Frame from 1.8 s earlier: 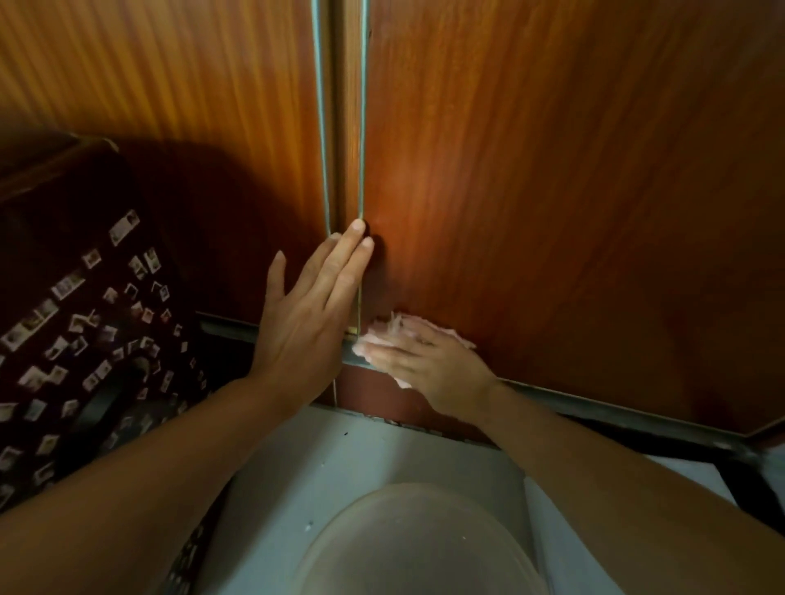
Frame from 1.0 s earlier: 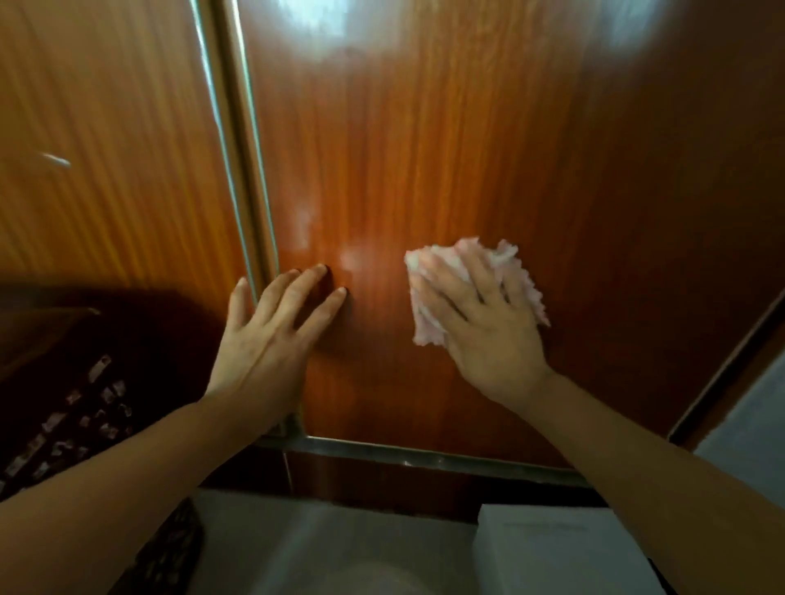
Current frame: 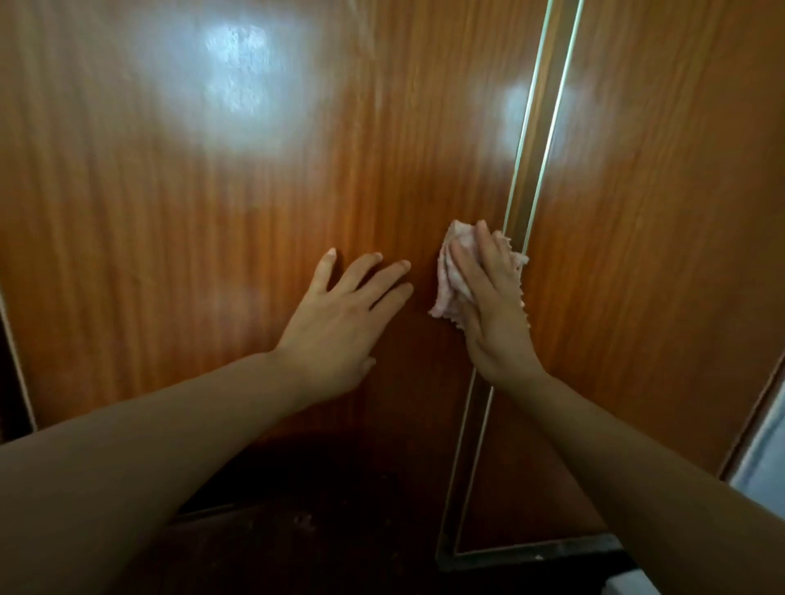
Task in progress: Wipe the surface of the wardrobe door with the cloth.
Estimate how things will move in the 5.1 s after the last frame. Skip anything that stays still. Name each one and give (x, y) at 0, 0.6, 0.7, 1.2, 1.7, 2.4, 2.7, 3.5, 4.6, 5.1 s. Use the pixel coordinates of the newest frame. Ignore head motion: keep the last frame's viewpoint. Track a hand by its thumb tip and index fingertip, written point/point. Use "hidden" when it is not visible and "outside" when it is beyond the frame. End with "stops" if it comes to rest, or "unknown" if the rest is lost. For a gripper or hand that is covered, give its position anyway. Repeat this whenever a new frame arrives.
pink and white cloth: (476, 276) (470, 275) (470, 277) (414, 394) (348, 370) (290, 250) (237, 335) (142, 326) (383, 376) (460, 171)
left hand: (381, 354)/(418, 269) (290, 399)/(343, 284) (289, 398)/(343, 284) (268, 399)/(318, 288) (208, 405)/(249, 287) (133, 397)/(110, 261) (111, 412)/(59, 267) (31, 359)/outside (116, 406)/(98, 316) (191, 295)/(202, 209)
right hand: (458, 286)/(457, 238) (441, 282)/(452, 234) (434, 288)/(444, 240) (406, 420)/(370, 394) (343, 394)/(296, 370) (250, 276)/(236, 211) (226, 360)/(171, 322) (128, 363)/(67, 317) (358, 410)/(327, 370) (411, 187)/(433, 119)

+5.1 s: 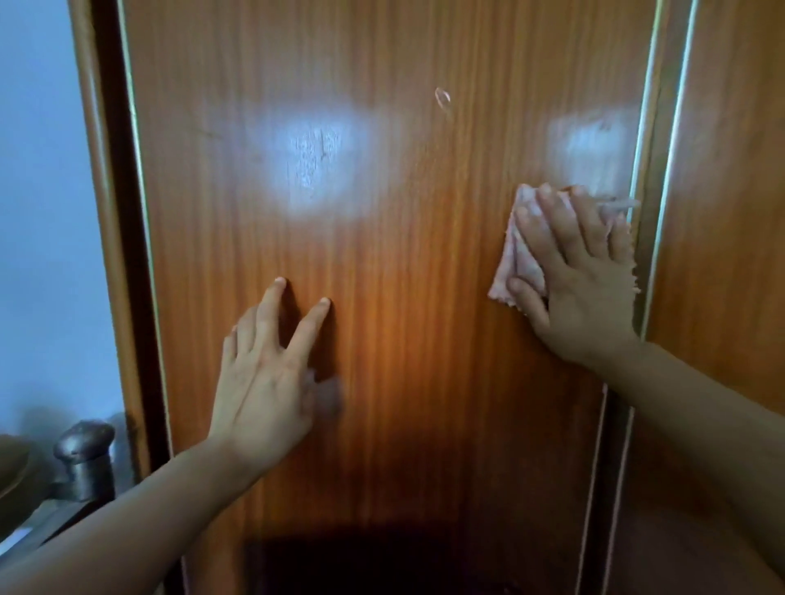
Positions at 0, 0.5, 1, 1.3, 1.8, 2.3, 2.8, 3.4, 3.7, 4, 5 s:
pink and white cloth: (562, 248) (568, 153) (521, 74) (408, 306) (541, 283) (376, 350) (303, 347) (233, 301) (190, 11) (249, 115) outside
left hand: (306, 380)/(317, 303) (326, 301)/(325, 195) (319, 245)/(305, 129) (295, 276)/(288, 158) (304, 284)/(299, 177) (237, 321)/(217, 204) (183, 283)/(138, 172) (103, 170)/(52, 62) outside (154, 52)/outside (403, 4)/outside
right hand: (509, 267)/(527, 201) (513, 172)/(538, 94) (486, 67)/(494, 2) (395, 345)/(347, 300) (497, 309)/(483, 255) (366, 391)/(321, 357) (302, 282)/(310, 282) (210, 322)/(199, 308) (158, 54)/outside (210, 159)/(179, 104) (491, 20)/outside

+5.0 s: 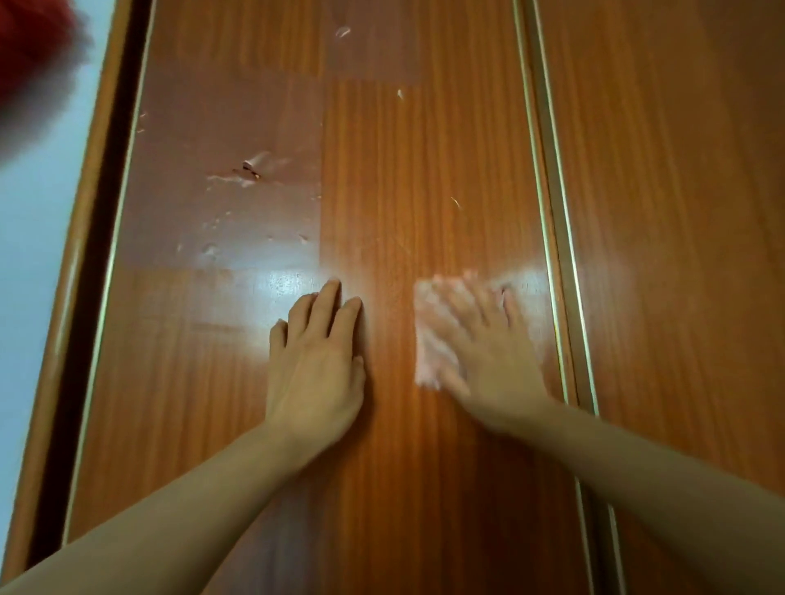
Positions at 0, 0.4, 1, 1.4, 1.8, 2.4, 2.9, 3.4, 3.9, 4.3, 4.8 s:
pink and white cloth: (464, 334) (506, 334) (408, 264) (413, 219) (515, 313) (446, 246) (320, 200) (231, 311) (201, 150) outside outside
left hand: (356, 360)/(354, 305) (374, 307)/(370, 251) (354, 300)/(342, 228) (302, 338)/(323, 238) (351, 329)/(341, 253) (266, 326)/(285, 244) (172, 236)/(156, 176) (106, 201)/(125, 159) (95, 14)/(111, 19) (162, 39)/outside (261, 35)/(237, 14)
right hand: (431, 358)/(418, 299) (475, 369)/(454, 314) (372, 299)/(354, 245) (382, 242)/(364, 202) (526, 353)/(468, 310) (435, 282)/(386, 226) (310, 228)/(262, 183) (232, 324)/(173, 305) (182, 172)/(140, 138) (240, 8)/outside (350, 21)/outside

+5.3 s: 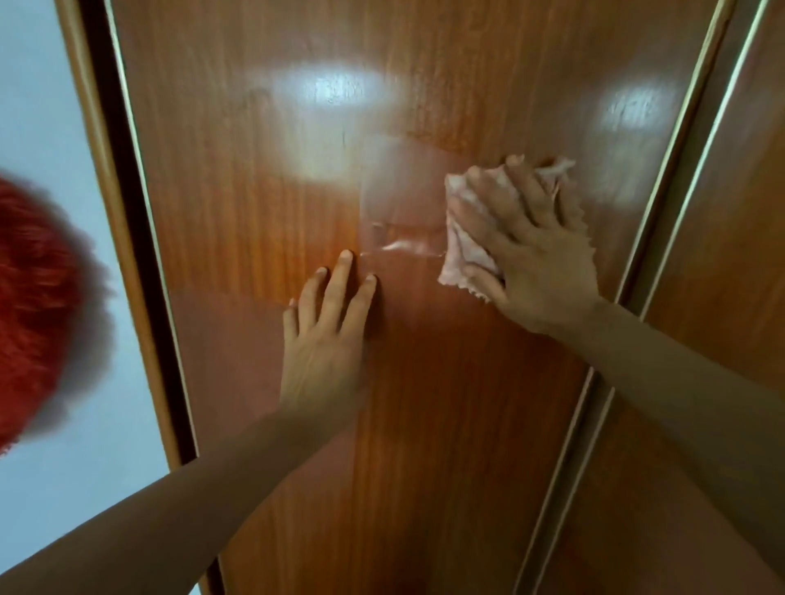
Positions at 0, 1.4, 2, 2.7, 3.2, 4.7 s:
pink and white cloth: (509, 229) (478, 236) (355, 233) (296, 167) (240, 264) outside
left hand: (367, 347)/(369, 279) (349, 226)/(367, 103) (251, 212)/(224, 82) (184, 213)/(151, 74) (109, 163)/(32, 11) outside
right hand: (463, 253)/(460, 187) (443, 265)/(413, 199) (339, 268)/(286, 215) (281, 207)/(232, 149) (231, 305)/(178, 261) outside

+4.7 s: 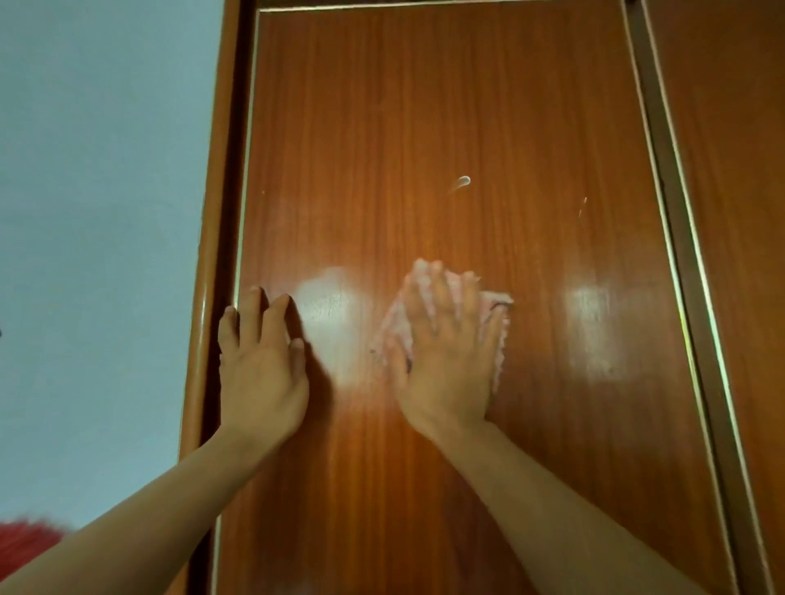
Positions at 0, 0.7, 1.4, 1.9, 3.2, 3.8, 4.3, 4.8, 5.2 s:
pink and white cloth: (442, 328) (652, 320) (582, 235) (436, 237) (642, 343) (423, 268) (320, 286) (292, 263) (296, 134)
left hand: (293, 337)/(282, 296) (453, 351)/(444, 289) (471, 309)/(418, 194) (407, 302)/(358, 184) (422, 386)/(395, 257) (325, 360)/(296, 239) (268, 304)/(203, 188) (229, 242)/(191, 154) (254, 180)/(221, 93)
right hand: (394, 334)/(418, 273) (608, 331)/(636, 275) (544, 247)/(543, 186) (399, 253)/(376, 203) (596, 352)/(603, 292) (387, 292)/(369, 236) (287, 320)/(267, 262) (251, 291)/(239, 230) (246, 141)/(249, 92)

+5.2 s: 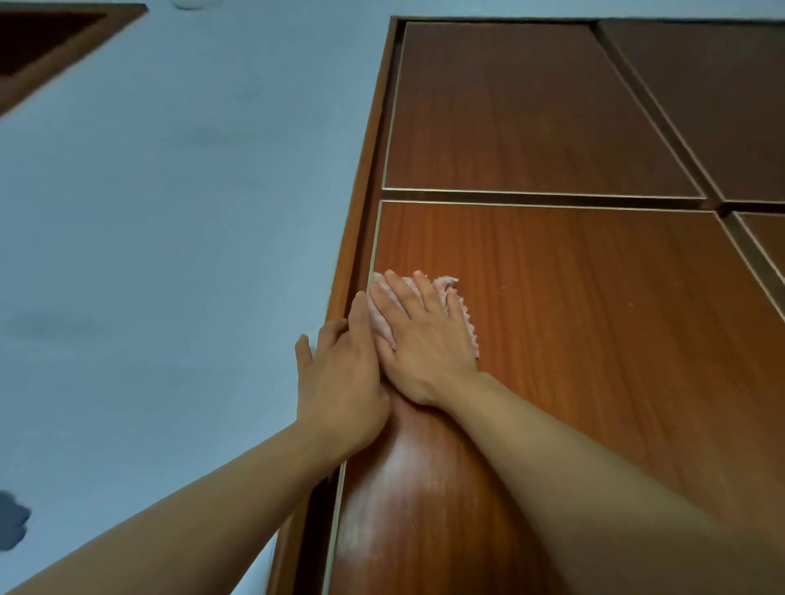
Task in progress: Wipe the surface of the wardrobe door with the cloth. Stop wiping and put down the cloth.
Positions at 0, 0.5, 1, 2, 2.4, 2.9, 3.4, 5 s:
pink and white cloth: (420, 319) (652, 271) (533, 314) (527, 447) outside (764, 364) (706, 461) hidden
left hand: (373, 364)/(359, 280) (409, 330)/(403, 281) (409, 357)/(402, 305) (455, 436)/(451, 391) (571, 497)/(543, 419) (684, 421)/(660, 352) (608, 497)/(591, 424) unknown
right hand: (374, 326)/(373, 275) (612, 257)/(636, 225) (503, 312)/(499, 264) (473, 459)/(479, 381) outside (729, 363)/(732, 307) (678, 495)/(627, 414) unknown

